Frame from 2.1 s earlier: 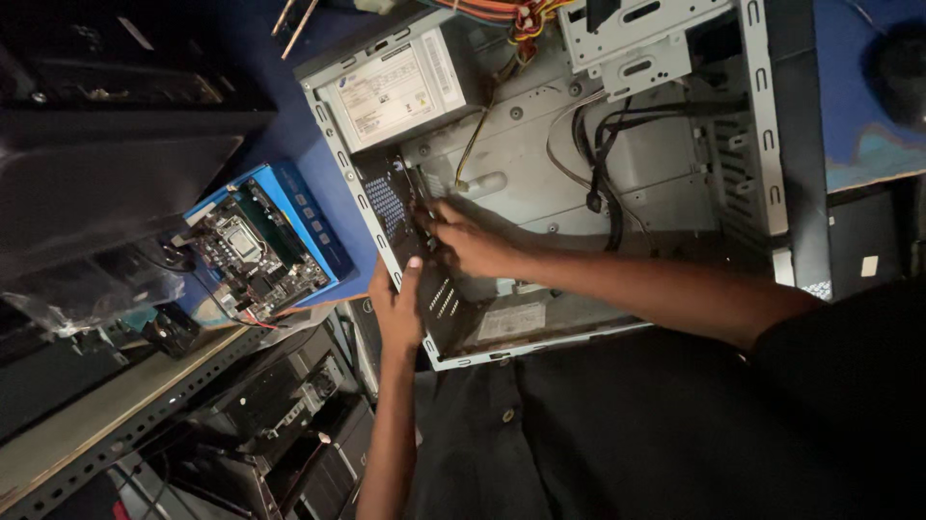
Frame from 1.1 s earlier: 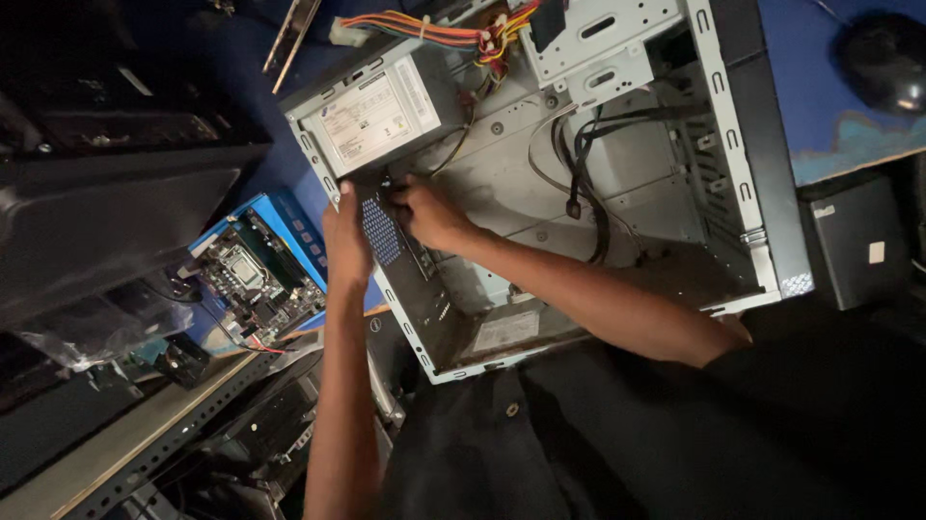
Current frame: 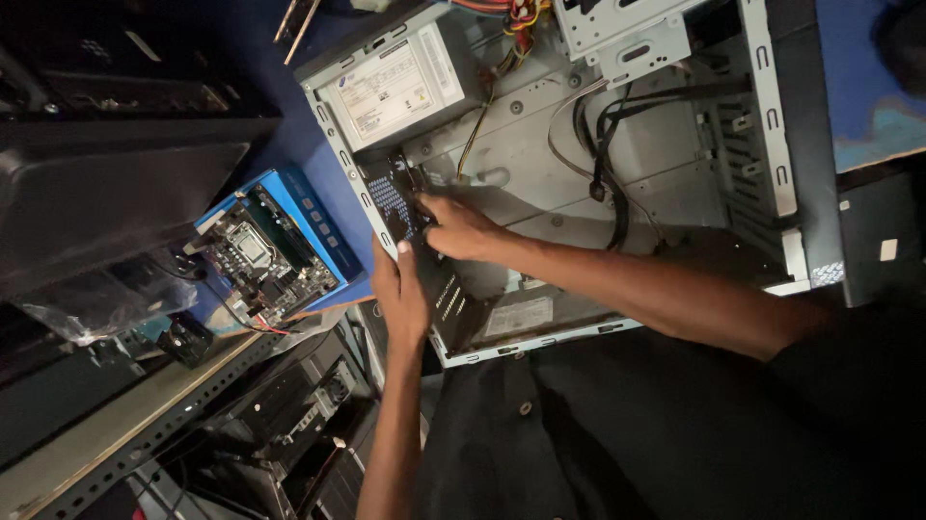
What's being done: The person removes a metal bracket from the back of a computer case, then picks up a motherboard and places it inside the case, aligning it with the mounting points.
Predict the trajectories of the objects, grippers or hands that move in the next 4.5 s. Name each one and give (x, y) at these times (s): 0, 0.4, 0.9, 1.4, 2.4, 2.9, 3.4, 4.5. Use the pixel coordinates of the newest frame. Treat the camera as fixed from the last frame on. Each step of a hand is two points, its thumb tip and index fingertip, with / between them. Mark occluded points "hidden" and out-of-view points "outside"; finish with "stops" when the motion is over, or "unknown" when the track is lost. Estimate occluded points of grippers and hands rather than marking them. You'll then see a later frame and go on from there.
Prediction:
left hand: (402, 243)/(394, 219) (413, 248)/(401, 223) (403, 248)/(401, 228) (403, 248)/(398, 233) (405, 250)/(397, 229) (402, 251)/(410, 244) (405, 257)/(405, 238) (383, 194)/(390, 186)
right hand: (431, 230)/(406, 196) (425, 232)/(407, 207) (426, 242)/(413, 200) (453, 251)/(433, 241) (448, 275)/(423, 250) (438, 254)/(422, 223) (434, 243)/(426, 239) (425, 239)/(389, 189)

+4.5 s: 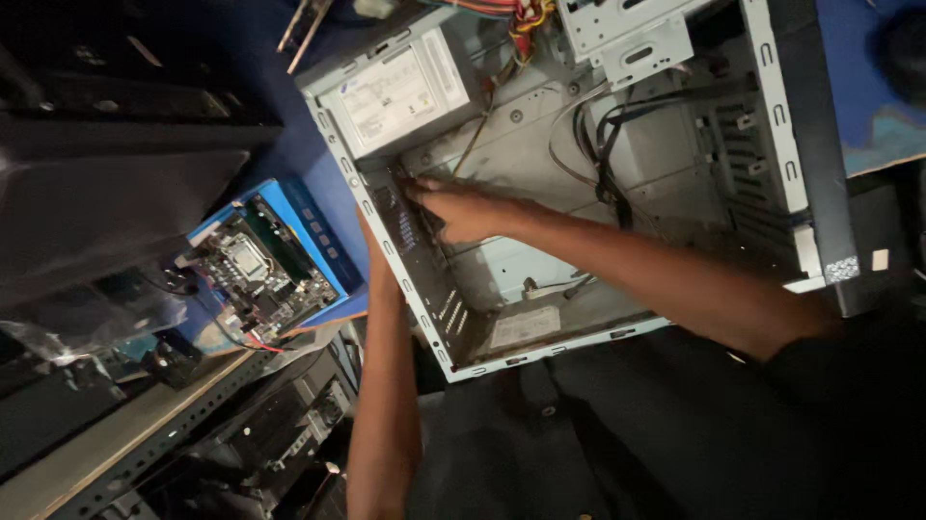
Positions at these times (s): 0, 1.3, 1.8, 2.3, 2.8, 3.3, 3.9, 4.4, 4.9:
metal I/O shield bracket: (421, 214) (439, 199) (441, 198) (433, 193) (435, 183) (429, 186) (428, 190) (421, 186) (430, 185)
left hand: (389, 190)/(397, 183) (416, 205)/(419, 197) (413, 222)/(417, 214) (411, 228)/(416, 221) (412, 229)/(417, 222) (412, 229)/(419, 223) (414, 226)/(421, 221) (416, 227)/(423, 222) (416, 219)/(425, 216)
right hand: (434, 235)/(397, 183) (446, 235)/(446, 217) (442, 230)/(441, 212) (433, 199)/(433, 182) (432, 196)/(419, 145) (438, 185)/(425, 171) (441, 214)/(433, 207) (438, 216)/(438, 190) (441, 208)/(432, 187)

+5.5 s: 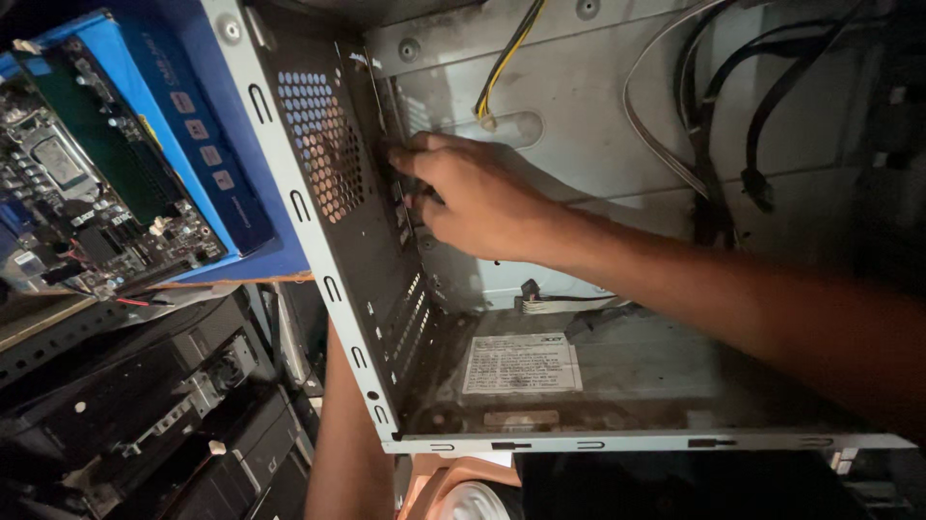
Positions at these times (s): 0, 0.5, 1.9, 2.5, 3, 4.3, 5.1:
metal I/O shield bracket: (391, 152) (388, 147) (390, 175) (386, 174) (386, 176) (389, 192) (376, 181)
left hand: (367, 202)/(384, 199) (370, 210)/(389, 209) (287, 162)/(367, 182) (268, 123)/(347, 150) (336, 176)/(346, 124) (249, 190)/(338, 189) (417, 296)/(409, 253)
right hand: (412, 198)/(390, 150) (387, 210)/(392, 159) (378, 174)/(394, 189) (387, 178)/(362, 123) (397, 183)/(374, 144) (407, 216)/(368, 157) (568, 77)/(535, 85)

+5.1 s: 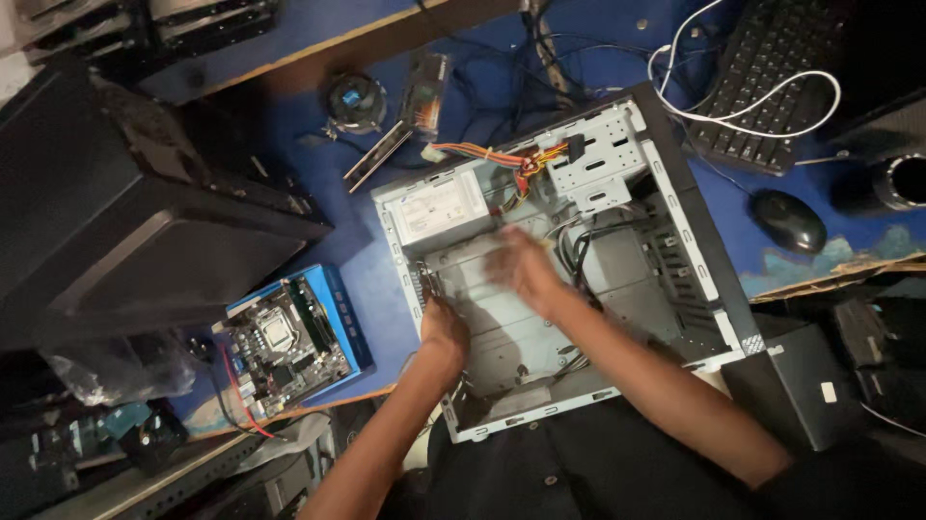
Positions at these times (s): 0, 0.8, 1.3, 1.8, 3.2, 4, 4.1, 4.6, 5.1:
metal I/O shield bracket: (431, 289) (430, 291) (428, 291) (427, 294) (442, 304) (438, 299) (438, 298) (440, 302) (446, 296)
yellow and black power cable: (502, 217) (494, 196) stops
bundle of black case cables: (582, 274) (582, 274) (584, 283) (614, 264) (625, 261) stops
left hand: (454, 344)/(448, 326) (456, 341)/(448, 321) (453, 344)/(446, 326) (457, 347)/(449, 326) (410, 384)/(405, 360) (430, 359)/(426, 335) (429, 358)/(427, 334) (431, 360)/(426, 337) (408, 378)/(406, 352)
right hand: (506, 236)/(495, 241) (501, 191)/(506, 209) (581, 370)/(602, 348) (639, 313)/(631, 307) (451, 314)/(433, 298) (468, 345)/(435, 297) (459, 346)/(432, 296) (450, 301)/(437, 285) (422, 299)/(424, 290)

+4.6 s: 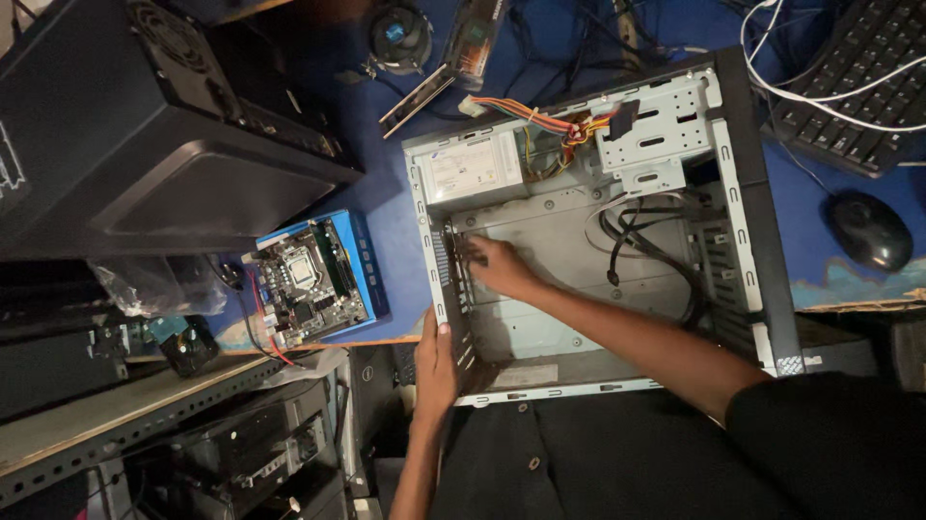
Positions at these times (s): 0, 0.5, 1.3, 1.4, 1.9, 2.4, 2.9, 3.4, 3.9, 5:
motherboard: (308, 285) (308, 285) (290, 288) (289, 288) (273, 299) (188, 403) (397, 340) (621, 303) (538, 269) (561, 275)
left hand: (441, 326)/(440, 301) (414, 341)/(417, 313) (349, 480)/(350, 456) (349, 479)/(349, 456) (345, 459)/(342, 442) (116, 518)/(141, 438) (322, 396)/(334, 355) (526, 334)/(513, 285) (461, 292)/(428, 262) (473, 287)/(456, 261)
right hand: (470, 266)/(460, 248) (441, 263)/(444, 255) (246, 351)/(240, 329) (239, 351)/(233, 328) (224, 361)/(219, 339) outside/(135, 519) (393, 353)/(415, 256) (663, 301)/(667, 273) (570, 267)/(591, 246) (598, 274)/(603, 247)

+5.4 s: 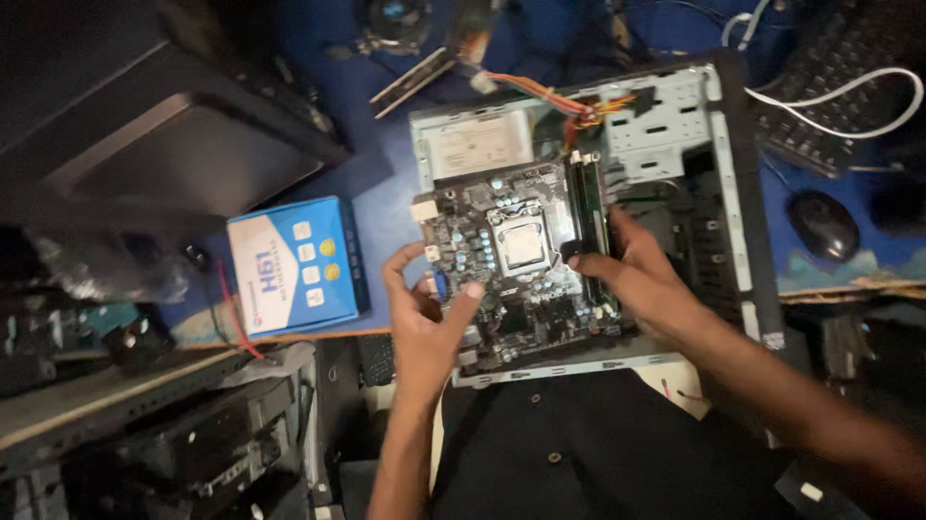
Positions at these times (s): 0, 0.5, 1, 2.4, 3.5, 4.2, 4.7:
motherboard: (521, 267) (290, 290) (293, 283) stops
left hand: (470, 288)/(426, 248) (249, 315)/(232, 296) (261, 299)/(245, 288) (445, 203)/(458, 211) (444, 204)/(458, 210) (445, 204)/(460, 213) (418, 232)/(423, 224)
right hand: (574, 267)/(573, 216) (427, 344)/(430, 293) (516, 314)/(514, 309) (460, 227)/(449, 216) (465, 227)/(467, 204) (460, 222)/(447, 214) (484, 227)/(478, 224)

